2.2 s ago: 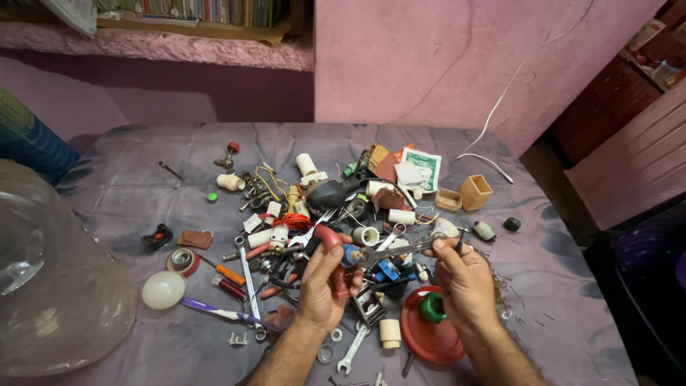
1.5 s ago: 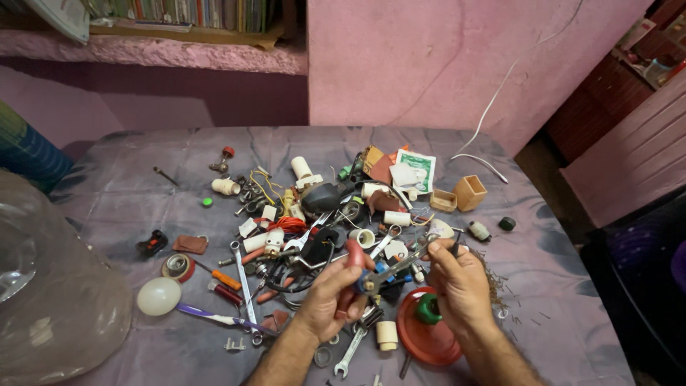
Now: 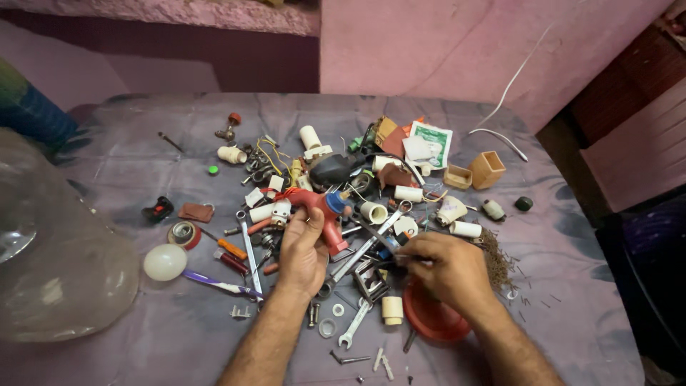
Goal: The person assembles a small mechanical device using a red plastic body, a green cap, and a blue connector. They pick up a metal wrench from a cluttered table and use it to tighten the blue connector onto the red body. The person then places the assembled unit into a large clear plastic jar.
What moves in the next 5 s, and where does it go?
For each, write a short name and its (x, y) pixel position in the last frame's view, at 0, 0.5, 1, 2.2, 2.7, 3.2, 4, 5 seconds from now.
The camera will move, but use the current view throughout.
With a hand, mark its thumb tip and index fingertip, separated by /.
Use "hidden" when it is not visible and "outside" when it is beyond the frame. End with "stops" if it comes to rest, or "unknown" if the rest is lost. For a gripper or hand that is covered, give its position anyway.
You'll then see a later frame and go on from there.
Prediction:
red plastic tap body with blue connector: (322, 211) (331, 214) (329, 215) (372, 234) (367, 238) (368, 227) (365, 230) (363, 226)
small open-ended metal wrench: (355, 324) (346, 338) (350, 306) (404, 259) (407, 253) (402, 250) (405, 255) (408, 251)
left hand: (314, 209)/(327, 201) (320, 211)/(336, 205) (318, 210)/(338, 207) (360, 234)/(380, 223) (362, 226)/(382, 234) (357, 227)/(376, 215) (371, 242)/(374, 221) (353, 231)/(369, 214)
right hand: (404, 263)/(402, 251) (364, 338)/(344, 328) (355, 312)/(350, 298) (402, 260)/(397, 264) (411, 258)/(410, 247) (399, 252)/(393, 254) (402, 252)/(395, 257) (407, 245)/(396, 254)

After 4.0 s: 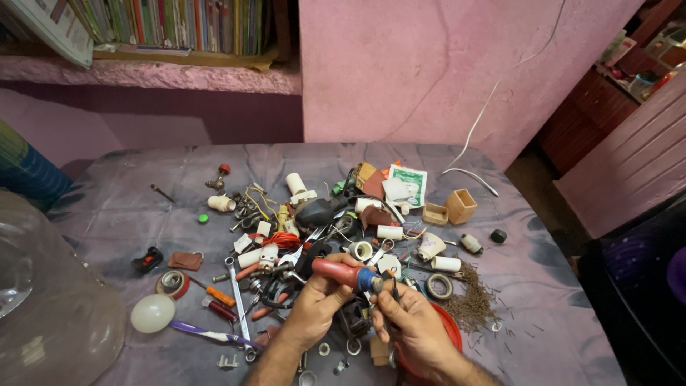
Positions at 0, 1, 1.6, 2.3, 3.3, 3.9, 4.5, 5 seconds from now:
red plastic tap body with blue connector: (345, 274) (343, 271) (342, 279) (325, 270) (350, 296) (342, 272) (350, 276) (338, 273)
small open-ended metal wrench: (384, 297) (386, 293) (387, 293) (388, 289) (384, 313) (380, 293) (383, 283) (390, 287)
left hand: (352, 286)/(354, 265) (334, 277)/(348, 259) (348, 294)/(351, 268) (314, 260)/(340, 265) (346, 277)/(361, 295) (343, 281)/(351, 264) (347, 289)/(358, 265) (330, 263)/(350, 253)
right hand: (382, 294)/(376, 300) (385, 287)/(377, 297) (385, 289)/(376, 300) (390, 293)/(379, 291) (387, 317)/(384, 313) (381, 296)/(368, 313) (386, 294)/(365, 287) (391, 295)/(389, 279)

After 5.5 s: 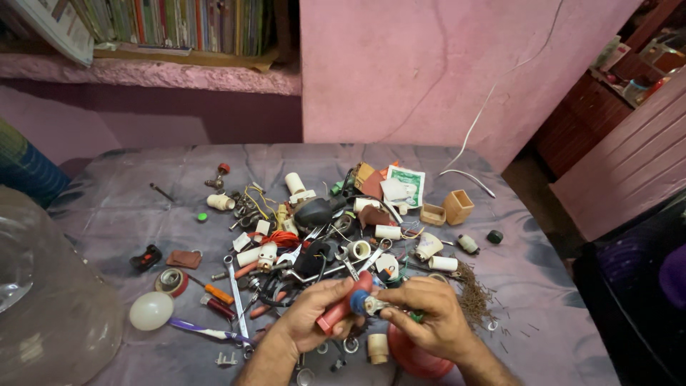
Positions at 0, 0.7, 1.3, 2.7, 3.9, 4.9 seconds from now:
red plastic tap body with blue connector: (348, 303) (335, 273) (349, 312) (337, 271) (342, 277) (343, 265)
small open-ended metal wrench: (384, 307) (387, 281) (390, 313) (397, 275) (382, 278) (381, 277)
left hand: (345, 278)/(365, 294) (325, 266)/(332, 249) (351, 285)/(379, 293) (326, 262)/(326, 240) (328, 262)/(338, 247) (348, 279)/(343, 262)
right hand: (385, 314)/(381, 297) (387, 291)/(386, 280) (395, 322)/(389, 306) (398, 282)/(396, 271) (385, 288)/(383, 279) (381, 288)/(379, 278)

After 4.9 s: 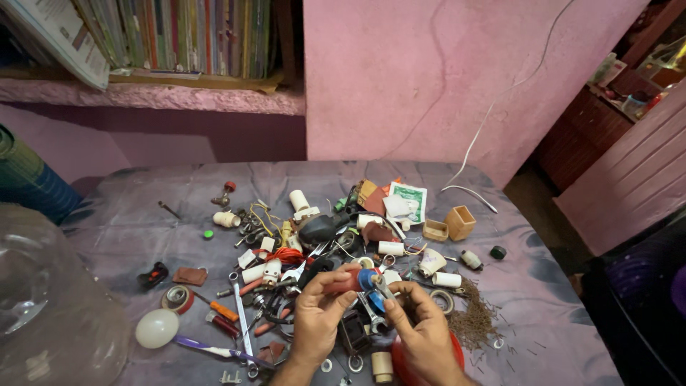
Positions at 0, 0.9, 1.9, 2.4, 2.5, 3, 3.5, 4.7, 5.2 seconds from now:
red plastic tap body with blue connector: (349, 281) (352, 283) (344, 319) (357, 285) (358, 286) (355, 293) (354, 298) (329, 297) (346, 308)
small open-ended metal wrench: (387, 294) (387, 294) (379, 317) (390, 295) (389, 294) (387, 300) (385, 306) (392, 303) (380, 317)
left hand: (354, 295)/(349, 278) (344, 285)/(340, 266) (348, 292)/(365, 295) (345, 290)/(346, 277) (347, 292)/(348, 280) (342, 288)/(347, 276) (343, 290)/(347, 282) (314, 276)/(330, 267) (338, 287)/(353, 281)
right hand: (387, 305)/(386, 295) (389, 304)/(387, 294) (380, 325)/(377, 312) (390, 304)/(388, 295) (392, 304)/(390, 294) (388, 310)/(386, 297) (385, 315)/(382, 305) (396, 310)/(384, 307) (383, 325)/(376, 332)

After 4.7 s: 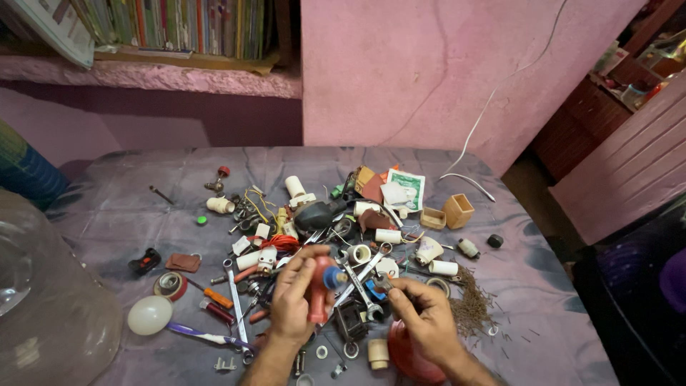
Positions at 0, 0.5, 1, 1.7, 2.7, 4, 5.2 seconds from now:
red plastic tap body with blue connector: (324, 282) (341, 293) (343, 279) (340, 292) (341, 288) (345, 282) (349, 304)
small open-ended metal wrench: (388, 288) (375, 303) (376, 291) (384, 302) (388, 288) (388, 286) (378, 302)
left hand: (309, 261)/(325, 252) (334, 272)/(349, 266) (331, 269)/(334, 257) (329, 267)/(346, 262) (328, 266)/(344, 257) (334, 271)/(342, 253) (344, 277)/(368, 277)
right hand: (392, 295)/(380, 292) (378, 310)/(371, 317) (386, 292)/(372, 308) (384, 308)/(379, 290) (385, 299)/(381, 276) (390, 294)/(390, 276) (385, 315)/(377, 298)

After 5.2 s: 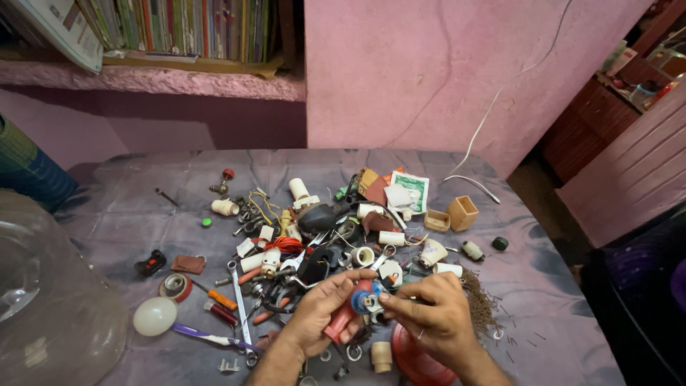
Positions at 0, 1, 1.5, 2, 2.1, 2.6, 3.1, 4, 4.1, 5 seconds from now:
red plastic tap body with blue connector: (353, 306) (342, 276) (348, 300) (339, 278) (339, 276) (297, 316) outside outside outside outside
small open-ended metal wrench: (382, 303) (378, 299) (373, 312) (382, 297) (383, 288) (347, 323) outside outside outside outside
left hand: (347, 278)/(372, 278) (337, 274)/(332, 242) (345, 274)/(368, 278) (334, 269)/(336, 245) (335, 270)/(341, 248) (281, 312)/(299, 295) outside outside outside outside
right hand: (388, 316)/(381, 300) (379, 309)/(377, 288) (378, 321)/(374, 304) (386, 302)/(381, 286) (390, 296)/(384, 284) (358, 322)/(345, 330) outside outside outside outside

